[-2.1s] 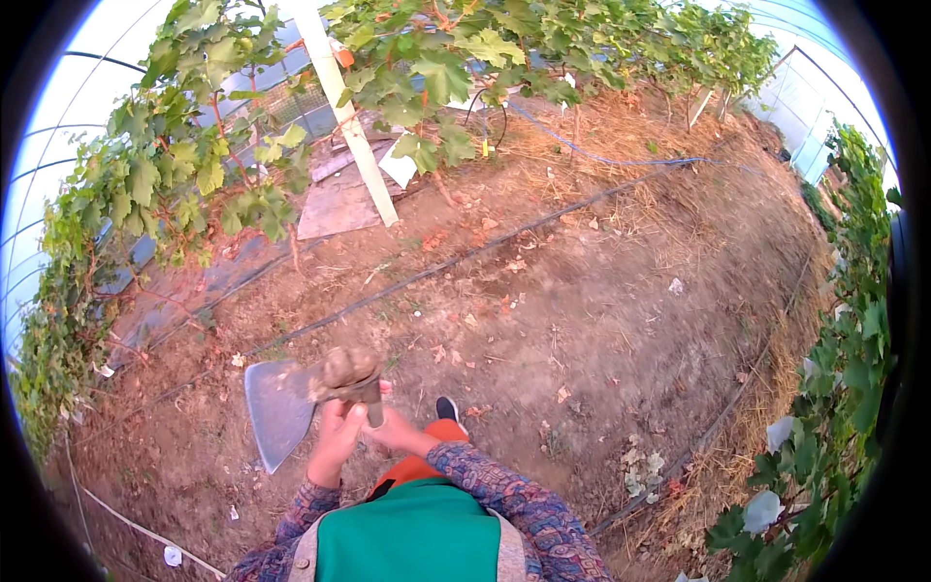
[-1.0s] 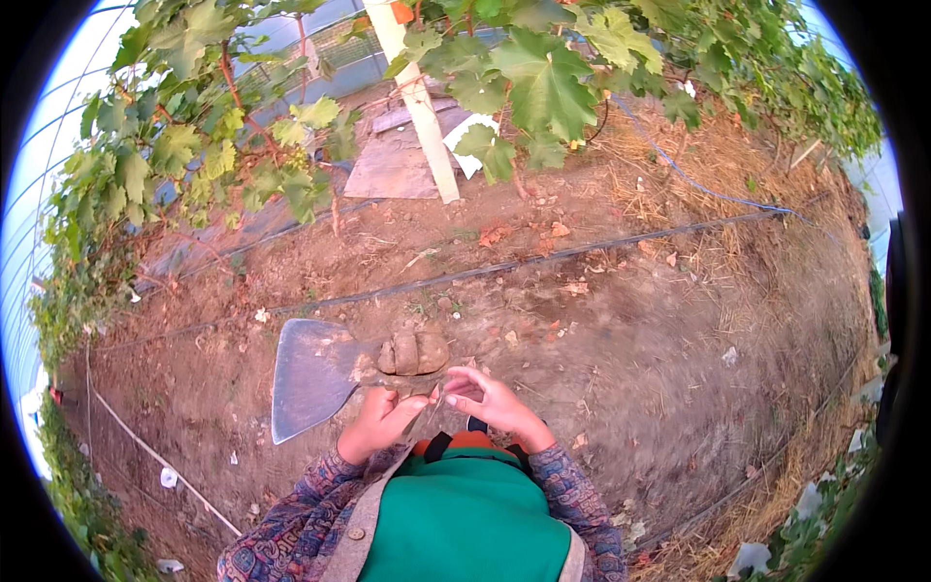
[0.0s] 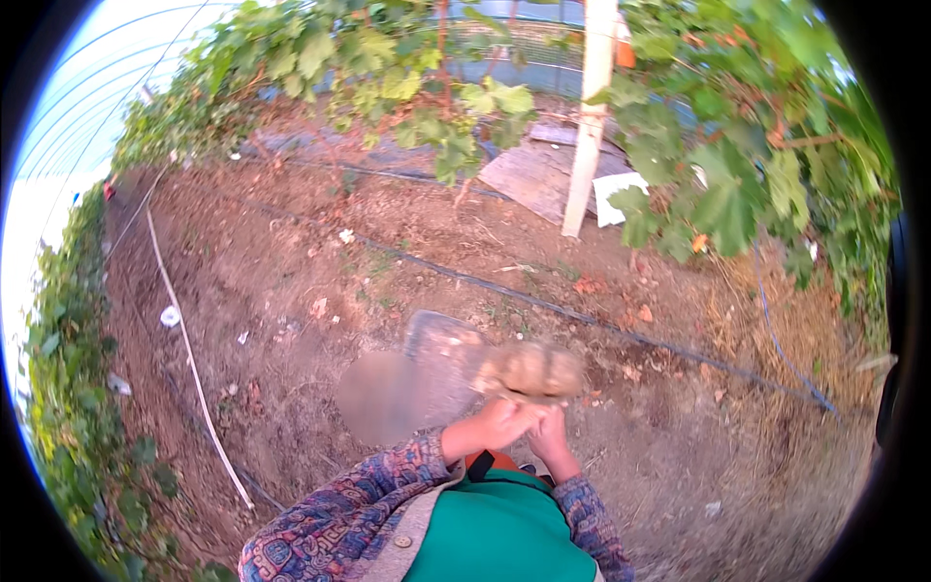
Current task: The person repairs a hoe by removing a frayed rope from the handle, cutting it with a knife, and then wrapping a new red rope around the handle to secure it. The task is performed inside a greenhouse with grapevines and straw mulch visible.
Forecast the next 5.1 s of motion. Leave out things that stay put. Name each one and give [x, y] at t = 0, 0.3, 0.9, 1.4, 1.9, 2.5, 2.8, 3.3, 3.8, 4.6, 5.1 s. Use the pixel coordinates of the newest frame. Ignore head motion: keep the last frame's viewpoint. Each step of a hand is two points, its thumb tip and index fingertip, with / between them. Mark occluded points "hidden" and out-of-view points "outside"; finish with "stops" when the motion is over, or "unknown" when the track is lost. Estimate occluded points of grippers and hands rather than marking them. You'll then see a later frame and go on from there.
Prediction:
hoe with wooden handle: [492, 372] [576, 402] [564, 355] [558, 338] [602, 348] [650, 358] [645, 363] [651, 365] [639, 273] [635, 274] [629, 286]
left hand: [543, 407]/[558, 400] [555, 419]/[572, 415] [576, 395]/[592, 390] [574, 387]/[592, 375] [582, 384]/[600, 367] [652, 349]/[669, 305] [651, 353]/[666, 306] [641, 356]/[666, 326] [639, 307]/[680, 296] [653, 296]/[662, 288] [644, 316]/[664, 300]
right hand: [524, 414]/[531, 389] [546, 435]/[549, 418] [547, 405]/[552, 397] [549, 390]/[554, 381] [571, 381]/[572, 376] [573, 392]/[572, 386] [563, 397]/[564, 392] [557, 399]/[560, 396] [574, 366]/[572, 376] [580, 373]/[580, 381] [567, 383]/[570, 388]

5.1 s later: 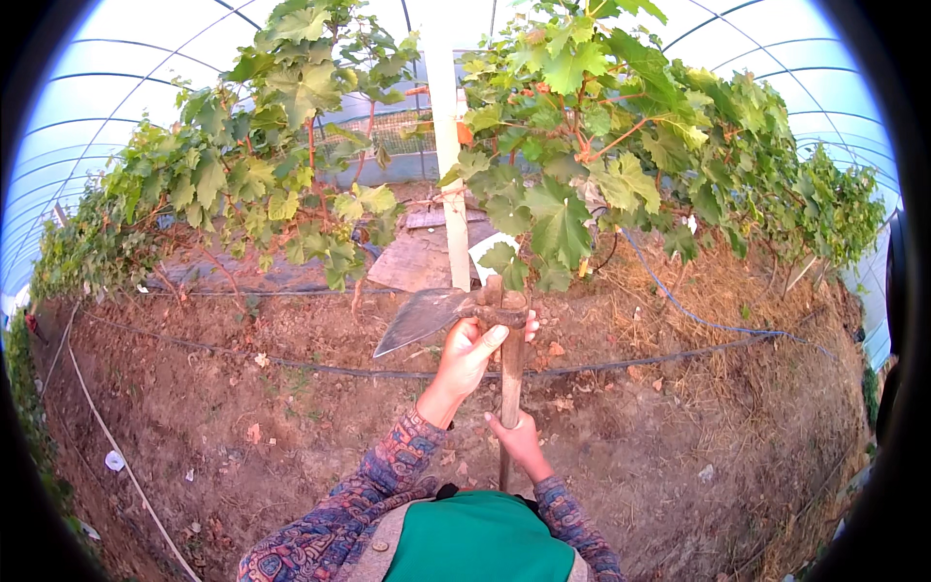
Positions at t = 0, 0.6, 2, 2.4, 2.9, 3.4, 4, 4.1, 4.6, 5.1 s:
hoe with wooden handle: [500, 317] [499, 330] [517, 344] [529, 348] [540, 356] [551, 355] [563, 343] [565, 341] [577, 349] [573, 351]
left hand: [505, 328]/[520, 311] [500, 338]/[517, 303] [530, 372]/[541, 347] [545, 375]/[558, 359] [556, 389]/[562, 376] [572, 389]/[572, 373] [564, 389]/[546, 353] [559, 412]/[555, 377] [541, 351]/[567, 312] [527, 345]/[564, 315]
right hand: [487, 418]/[493, 422] [491, 415]/[497, 423] [500, 422]/[504, 428] [507, 425]/[512, 427] [521, 427]/[524, 429] [533, 421]/[535, 416] [533, 412]/[536, 411] stops

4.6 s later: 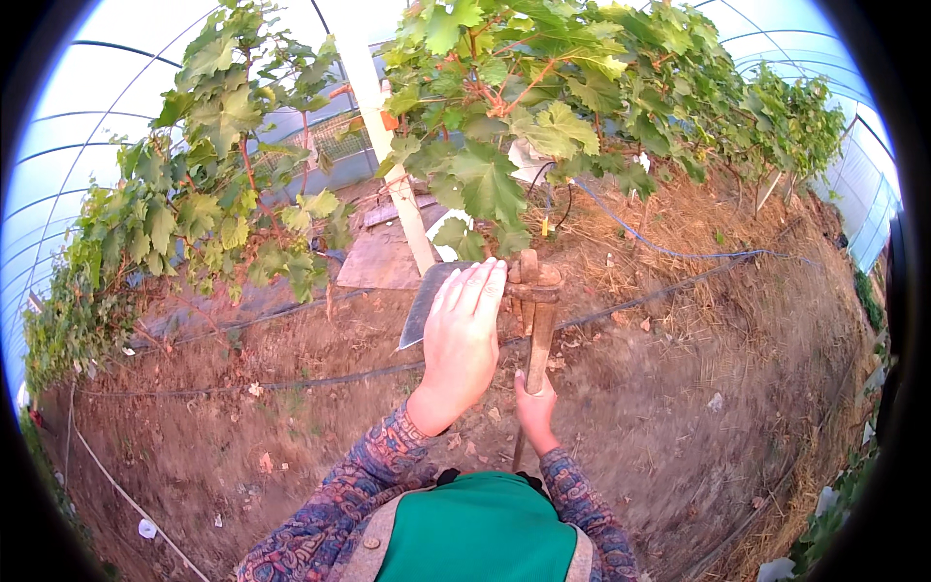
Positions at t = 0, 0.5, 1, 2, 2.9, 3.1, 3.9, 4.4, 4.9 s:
hoe with wooden handle: [535, 303] [532, 305] [533, 309] [539, 314] [546, 321] [573, 335] [651, 347] [691, 366] [755, 424]
left hand: [486, 310]/[500, 264] [470, 306]/[499, 269] [477, 316]/[501, 272] [496, 325]/[528, 276] [522, 316]/[547, 283] [556, 327]/[580, 299] [665, 346]/[688, 328] [655, 391]/[662, 391] [670, 423]/[676, 391]
right hand: [518, 376]/[522, 378] [514, 377]/[518, 378] [516, 375]/[520, 376] [520, 379]/[528, 374] [528, 383]/[539, 383] [548, 394]/[559, 396] [599, 397]/[606, 400] [658, 402]/[656, 403] [716, 402]/[709, 410]

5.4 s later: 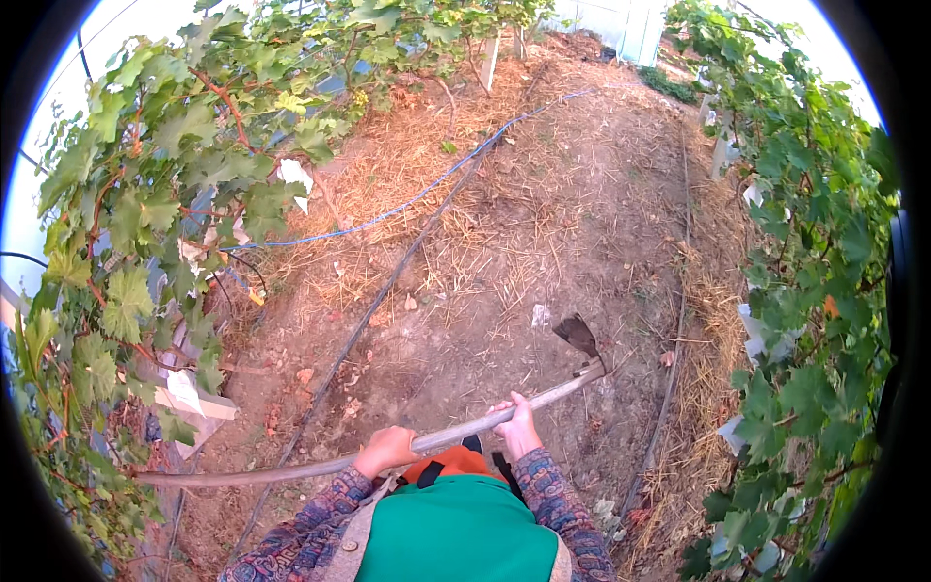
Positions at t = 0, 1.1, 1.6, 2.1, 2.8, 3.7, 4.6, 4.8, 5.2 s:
hoe with wooden handle: [458, 432] [531, 367] [546, 354] [536, 379] [521, 395] [461, 447] [437, 481] [440, 460] [433, 433]
left hand: [420, 457]/[411, 446] [516, 417]/[498, 418] [533, 410]/[521, 415] [528, 438]/[517, 443] [521, 413]/[509, 415] [456, 475]/[444, 474] [417, 487]/[415, 489] [417, 454]/[417, 458] [423, 426]/[424, 428]
right hand: [514, 394]/[512, 405] [529, 346]/[531, 351] [546, 330]/[546, 334] [530, 376]/[528, 380] [524, 369]/[524, 375] [466, 405]/[468, 408] [452, 428]/[454, 431] [453, 417]/[454, 420] [449, 402]/[449, 407]

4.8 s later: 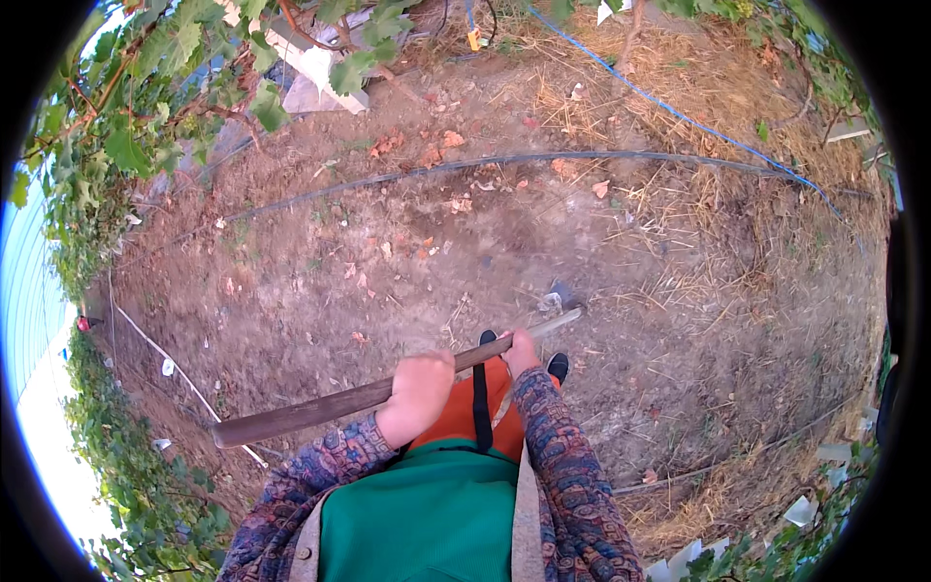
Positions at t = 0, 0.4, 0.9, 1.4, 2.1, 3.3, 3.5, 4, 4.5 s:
hoe with wooden handle: [458, 362] [480, 349] [443, 365] [420, 363] [464, 349] [557, 200] [502, 212] [611, 228] [581, 167]
crumpled clear plastic scrap: [550, 303] [550, 303] [550, 303] [550, 303] [550, 303] [677, 299] [672, 295] [656, 300] hidden
left hand: [441, 370]/[437, 372] [472, 371]/[471, 371] [336, 447]/[322, 426] [396, 388]/[369, 363] [488, 348]/[477, 349] [546, 322]/[539, 316] [563, 315]/[550, 322] [619, 311]/[601, 312] [606, 266]/[589, 266]
right hand: [515, 327]/[512, 329] [526, 323]/[522, 324] [521, 317]/[510, 321] [496, 308]/[490, 309] [495, 347]/[478, 350] [697, 308]/[699, 299] [703, 301]/[704, 288] [688, 322]/[686, 309] [676, 319]/[682, 313]

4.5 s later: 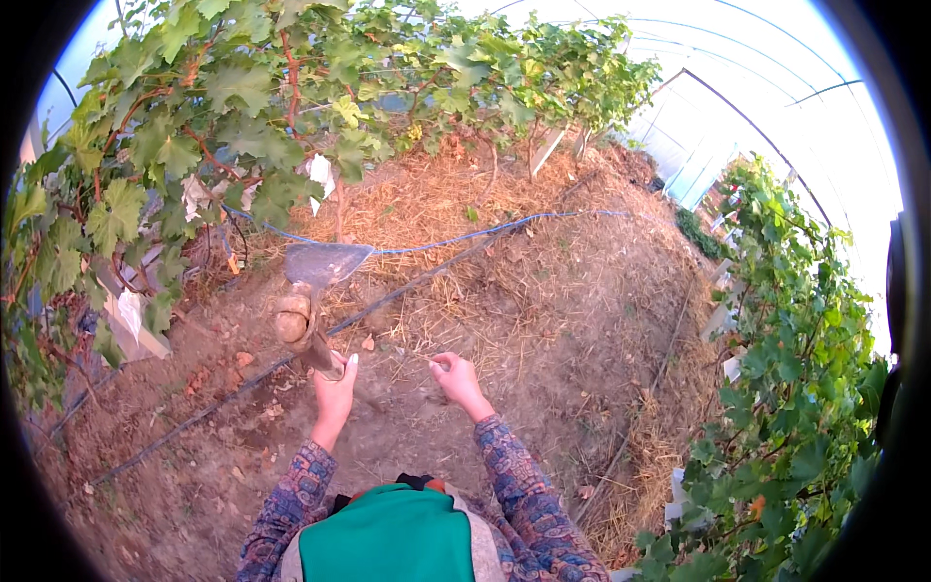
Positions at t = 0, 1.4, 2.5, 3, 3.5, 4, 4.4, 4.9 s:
hoe with wooden handle: [310, 313] [394, 197] [408, 201] [416, 196] [425, 199] [440, 199] stops
left hand: [354, 358]/[344, 364] [397, 271]/[384, 249] [411, 227]/[410, 219] [413, 223]/[415, 210] [422, 214]/[423, 203] [443, 222]/[445, 207] [445, 225]/[451, 220] [453, 225]/[460, 216]
right hand: [432, 365]/[436, 361] [394, 210]/[397, 195] [410, 219]/[411, 208] [416, 212]/[421, 202] [426, 218]/[431, 204] [459, 185]/[475, 165] [463, 180]/[469, 173] [472, 178]/[474, 168]

